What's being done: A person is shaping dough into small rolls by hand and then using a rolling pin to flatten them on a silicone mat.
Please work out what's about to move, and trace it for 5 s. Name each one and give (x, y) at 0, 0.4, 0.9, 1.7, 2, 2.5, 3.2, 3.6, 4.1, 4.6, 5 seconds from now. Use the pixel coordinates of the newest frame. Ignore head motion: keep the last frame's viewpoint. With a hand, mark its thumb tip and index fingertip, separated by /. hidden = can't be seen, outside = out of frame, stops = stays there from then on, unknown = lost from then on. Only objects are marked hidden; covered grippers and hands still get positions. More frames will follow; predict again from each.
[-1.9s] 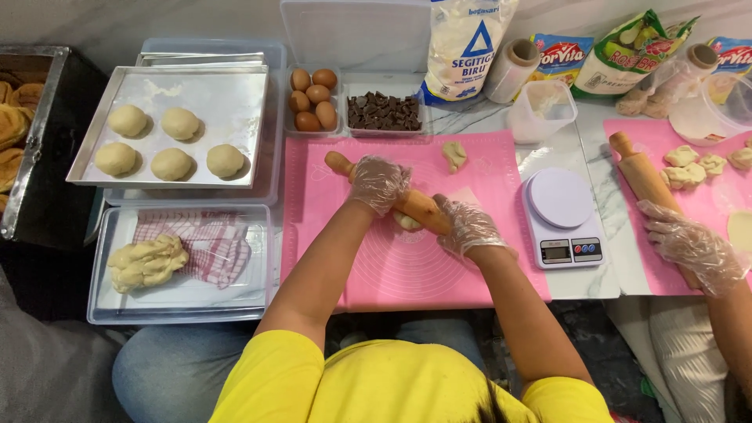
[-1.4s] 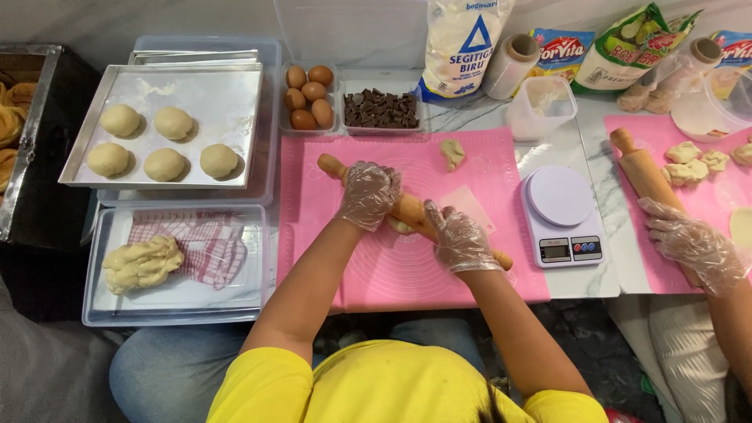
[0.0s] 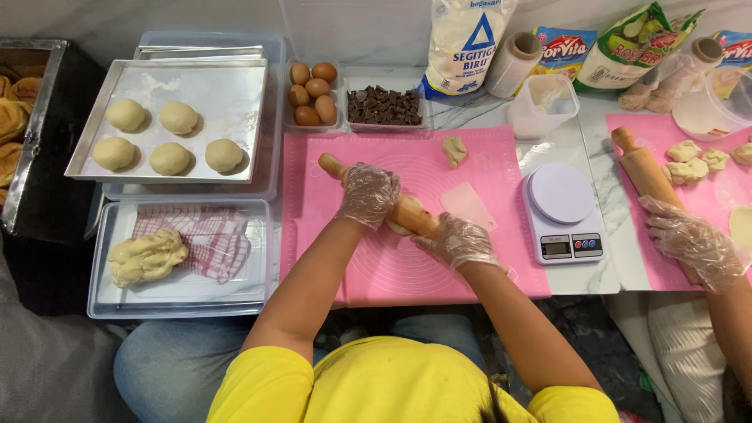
wooden rolling pin: (410, 215) (408, 219) (404, 222) (397, 231) (393, 235) (397, 232) (405, 221) (407, 216) (407, 211) (411, 207) (412, 204)
left hand: (400, 186)/(384, 193) (397, 189)/(384, 195) (392, 188)/(381, 196) (323, 192)/(326, 192) (382, 204)/(370, 207) (385, 199)/(376, 202) (400, 188)/(392, 197) (404, 188)/(393, 194) (324, 201)/(361, 192) (396, 185)/(389, 190) (399, 177)/(394, 185)
right hand: (410, 242)/(440, 228) (411, 247)/(437, 220) (407, 247)/(436, 237) (426, 288)/(441, 292) (398, 268)/(417, 237) (401, 259)/(426, 231) (418, 229)/(433, 227) (412, 225)/(434, 219) (424, 214)/(441, 215) (433, 196)/(442, 203) (434, 193)/(443, 203)

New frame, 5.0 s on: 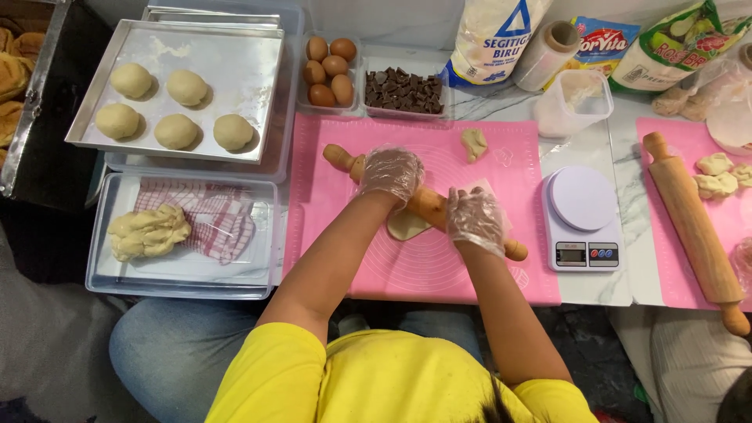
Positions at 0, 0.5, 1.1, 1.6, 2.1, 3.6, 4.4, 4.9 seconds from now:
wooden rolling pin: (424, 202) (426, 200) (430, 190) (431, 188) (433, 181) (429, 196) (417, 223) (413, 228)
left hand: (414, 174)/(408, 181) (418, 173)/(412, 180) (417, 171)/(409, 175) (429, 167)/(418, 170) (426, 164)/(416, 167) (424, 180)/(418, 166) (396, 239)/(399, 211) (388, 254)/(382, 218)
right hand: (448, 192)/(456, 202) (439, 189)/(448, 200) (450, 167)/(459, 182) (440, 182)/(456, 191) (450, 163)/(457, 171) (431, 204)/(444, 177) (411, 269)/(425, 238) (418, 254)/(428, 218)

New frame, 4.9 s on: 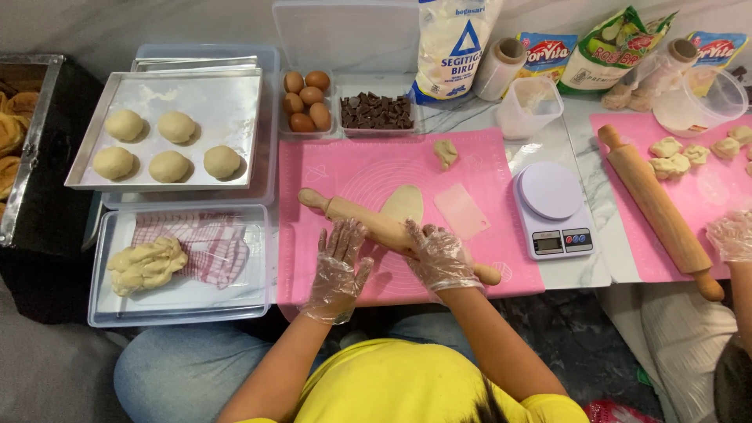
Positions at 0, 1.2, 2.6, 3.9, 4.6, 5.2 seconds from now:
wooden rolling pin: (396, 235) (498, 180) (508, 197) stops
right hand: (404, 259)/(410, 225) (486, 218)/(520, 199) (366, 113)/(354, 98) (370, 97)/(360, 99) (387, 101)/(367, 96) (370, 105)/(367, 94)

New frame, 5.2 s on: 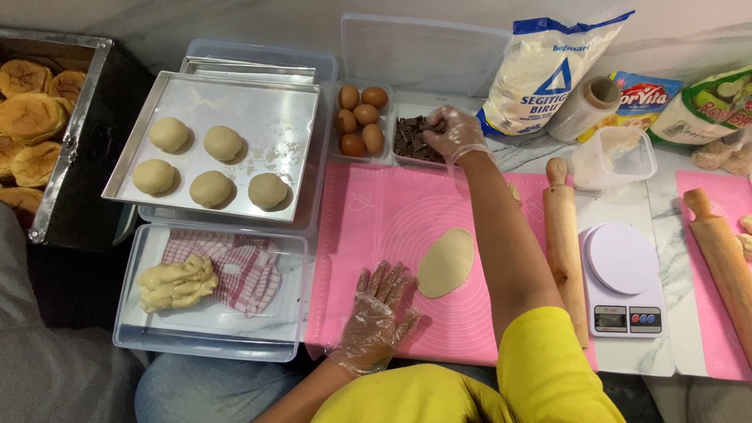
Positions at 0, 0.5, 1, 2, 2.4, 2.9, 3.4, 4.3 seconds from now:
small handful of chocolate chunks: (435, 126) (483, 118) (467, 139) (469, 195) (457, 254) (445, 255) stops
right hand: (429, 136)/(428, 124) (487, 115)/(483, 105) (478, 146)/(466, 137) (469, 201)/(473, 196) (460, 259)/(461, 254) (445, 258)/(451, 252) (474, 252)/(467, 235) (456, 255)/(464, 253)

